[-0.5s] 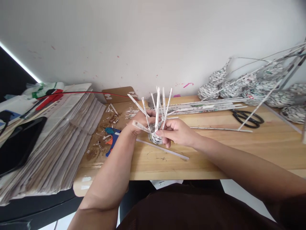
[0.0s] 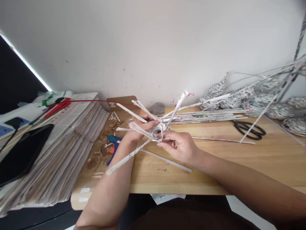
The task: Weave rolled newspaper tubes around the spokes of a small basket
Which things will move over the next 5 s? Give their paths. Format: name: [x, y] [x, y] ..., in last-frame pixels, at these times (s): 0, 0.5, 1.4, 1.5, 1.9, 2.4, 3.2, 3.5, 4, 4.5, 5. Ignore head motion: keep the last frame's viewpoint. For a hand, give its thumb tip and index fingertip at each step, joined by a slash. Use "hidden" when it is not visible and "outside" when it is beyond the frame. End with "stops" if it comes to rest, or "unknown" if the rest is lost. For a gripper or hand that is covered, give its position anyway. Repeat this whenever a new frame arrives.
small woven newspaper basket with spokes: [157, 133] [160, 141] [167, 125] [166, 127] [165, 131] [164, 131] [163, 133] [162, 134] [163, 134] [166, 136] [167, 135]
left hand: [161, 123]/[157, 122] [165, 131]/[164, 128] [178, 136]/[169, 113] [176, 132]/[165, 112] [170, 131]/[168, 118] [174, 132]/[169, 120] [170, 131]/[163, 120] [169, 130]/[163, 120] [171, 133]/[165, 122] [174, 141]/[168, 115] [179, 141]/[174, 121]
right hand: [159, 144]/[158, 140] [160, 138]/[159, 128] [167, 122]/[166, 119] [166, 125]/[164, 120] [166, 130]/[162, 119] [166, 128]/[163, 123] [169, 128]/[170, 128] [172, 127]/[173, 128] [172, 125]/[170, 124] [169, 125]/[170, 125] [167, 124]/[170, 126]

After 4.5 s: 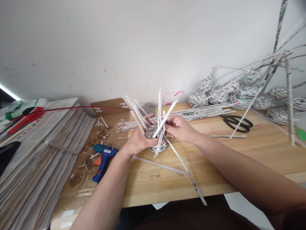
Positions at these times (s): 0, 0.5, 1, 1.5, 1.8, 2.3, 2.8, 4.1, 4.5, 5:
left hand: [165, 144]/[157, 116] [170, 144]/[164, 122] [171, 145]/[165, 124] [168, 141]/[161, 128] [158, 145]/[161, 123] [153, 136]/[160, 124] [162, 134]/[162, 127] [162, 134]/[161, 129] [160, 129]/[160, 129] [162, 134]/[160, 130]
right hand: [158, 128]/[160, 127] [157, 127]/[160, 128] [161, 128]/[163, 132] [162, 130]/[166, 131] [161, 128]/[163, 130] [162, 129]/[163, 129] [162, 130]/[163, 129] [160, 132]/[166, 130] stops

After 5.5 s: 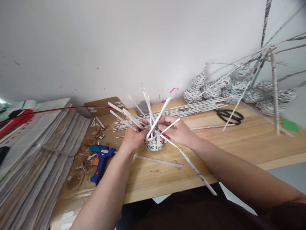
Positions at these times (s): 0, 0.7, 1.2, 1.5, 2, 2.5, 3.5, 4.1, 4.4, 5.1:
left hand: [156, 128]/[153, 126] [158, 129]/[154, 128] [158, 129]/[156, 128] [153, 127]/[150, 127] [151, 125]/[148, 124] [152, 126]/[150, 125] [156, 130]/[157, 130] [156, 132]/[160, 131] [156, 133]/[159, 133] [155, 129]/[156, 129]
right hand: [156, 126]/[158, 128] [158, 126]/[156, 126] [158, 126]/[157, 127] [157, 130]/[157, 127] [159, 136]/[164, 139] [158, 135]/[159, 133] [154, 129]/[154, 128] [157, 130]/[157, 128] [158, 129]/[159, 128] [158, 129]/[160, 133]

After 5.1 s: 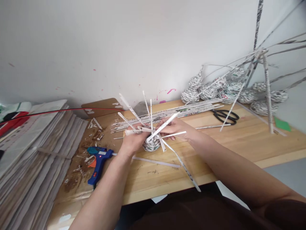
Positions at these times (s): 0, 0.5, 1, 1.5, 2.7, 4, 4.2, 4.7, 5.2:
small woven newspaper basket with spokes: [152, 141] [151, 142] [152, 142] [152, 141] [152, 143] [154, 142] [154, 141] [155, 142] [160, 141]
left hand: [152, 130]/[153, 130] [152, 130]/[153, 129] [152, 130]/[151, 128] [152, 130]/[151, 128] [151, 130]/[151, 129] [158, 130]/[151, 130] [157, 131]/[151, 130] [154, 127]/[154, 125] [154, 142]/[156, 125]
right hand: [156, 130]/[158, 133] [154, 126]/[158, 125] [153, 134]/[157, 131] [159, 132]/[157, 133] [154, 135]/[157, 132] [155, 133]/[158, 135] [154, 132]/[158, 134] [159, 131]/[161, 132] [161, 132]/[161, 130]

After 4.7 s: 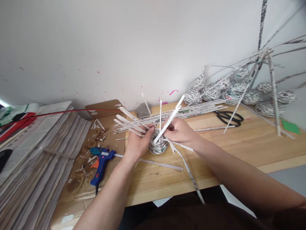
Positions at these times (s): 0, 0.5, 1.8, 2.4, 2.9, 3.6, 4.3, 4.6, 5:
small woven newspaper basket with spokes: [158, 143] [163, 142] [162, 152] [159, 145] [158, 144] [158, 146] stops
left hand: [156, 128]/[156, 126] [157, 143]/[159, 126] [160, 137]/[160, 135] [160, 131]/[155, 131] [158, 133]/[155, 132] [159, 133]/[157, 132] [159, 134]/[159, 132] [160, 136]/[160, 133] [159, 134]/[157, 136]
right hand: [161, 133]/[163, 133] [163, 134]/[163, 131] [158, 135]/[160, 139] [164, 134]/[161, 129] [158, 129]/[164, 133] [160, 136]/[159, 135] [157, 129]/[162, 137] [162, 137]/[163, 139] [161, 138]/[162, 136]

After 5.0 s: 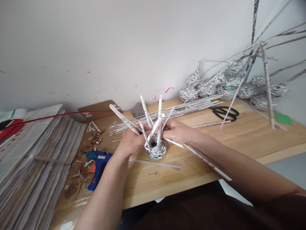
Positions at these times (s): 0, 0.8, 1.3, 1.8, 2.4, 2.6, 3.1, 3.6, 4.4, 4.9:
left hand: [155, 134]/[154, 135] [155, 131]/[152, 134] [158, 135]/[158, 134] [161, 136]/[160, 133] [159, 133]/[159, 128] [155, 137]/[156, 121] [150, 137]/[153, 124] [152, 139]/[155, 126] [155, 140]/[157, 136] [161, 138]/[155, 133]
right hand: [158, 137]/[159, 136] [156, 135]/[159, 137] [157, 132]/[160, 131] [157, 131]/[157, 129] [161, 133]/[160, 135] [163, 132]/[161, 132] [162, 132]/[161, 132] [159, 135]/[159, 134] [160, 137]/[161, 135] [158, 139]/[160, 138]

